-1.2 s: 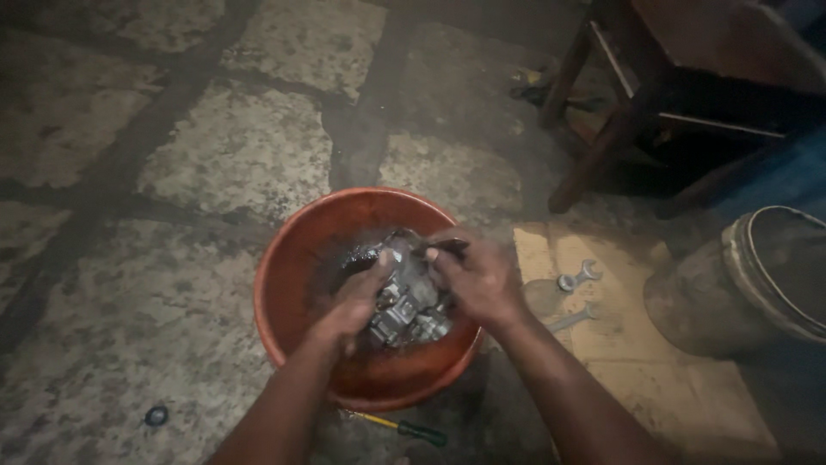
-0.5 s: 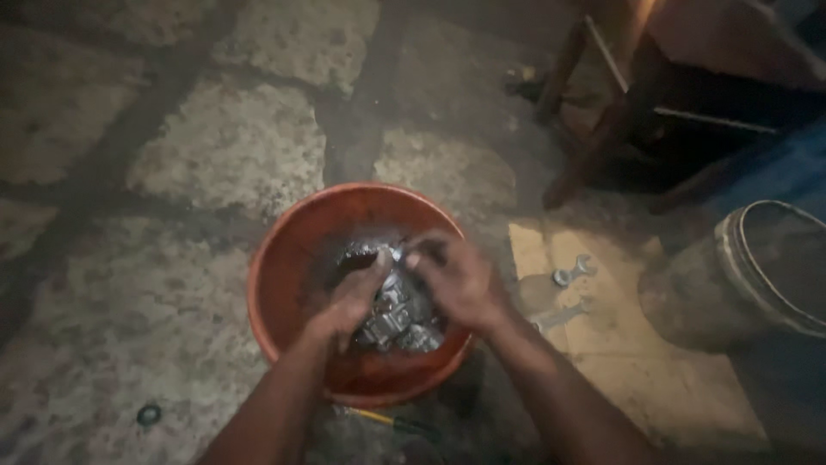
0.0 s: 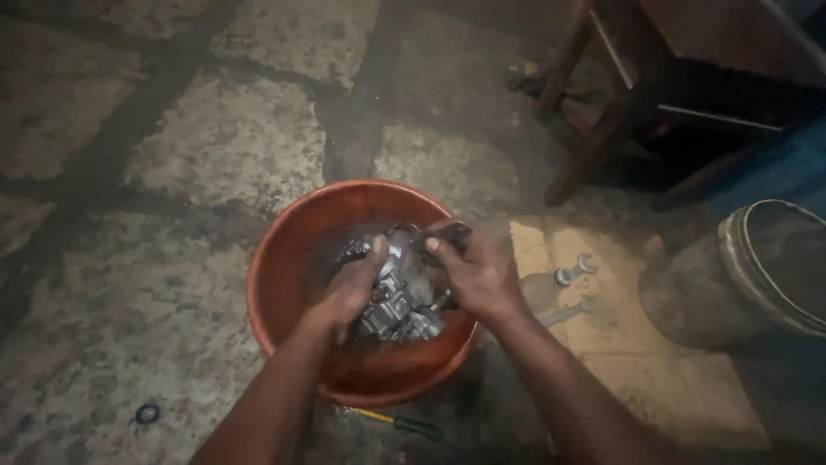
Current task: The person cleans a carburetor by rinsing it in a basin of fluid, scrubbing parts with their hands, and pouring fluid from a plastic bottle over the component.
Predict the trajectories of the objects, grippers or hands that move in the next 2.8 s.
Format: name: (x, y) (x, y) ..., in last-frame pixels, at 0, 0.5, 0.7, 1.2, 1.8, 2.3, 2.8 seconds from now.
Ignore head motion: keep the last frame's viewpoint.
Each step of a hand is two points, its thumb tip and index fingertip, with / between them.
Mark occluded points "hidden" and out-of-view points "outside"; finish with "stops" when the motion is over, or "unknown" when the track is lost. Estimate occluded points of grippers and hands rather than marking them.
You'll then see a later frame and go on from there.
metal carburetor: (400, 292) (401, 293) (397, 283) (392, 293) (398, 292) (408, 283) (383, 290)
small dark scrubbing brush: (447, 236) (441, 243) (447, 234) (427, 257) (460, 252) (461, 255) (421, 269)
left hand: (378, 240)/(397, 270) (373, 236)/(396, 266) (366, 232)/(394, 255) (361, 234)/(393, 257) (378, 230)/(392, 257) (393, 238)/(409, 248) (375, 245)/(378, 261)
right hand: (430, 241)/(426, 237) (420, 247)/(422, 237) (422, 250)/(419, 245) (413, 262)/(405, 251) (452, 255)/(460, 248) (446, 255)/(440, 249) (407, 275)/(406, 269)

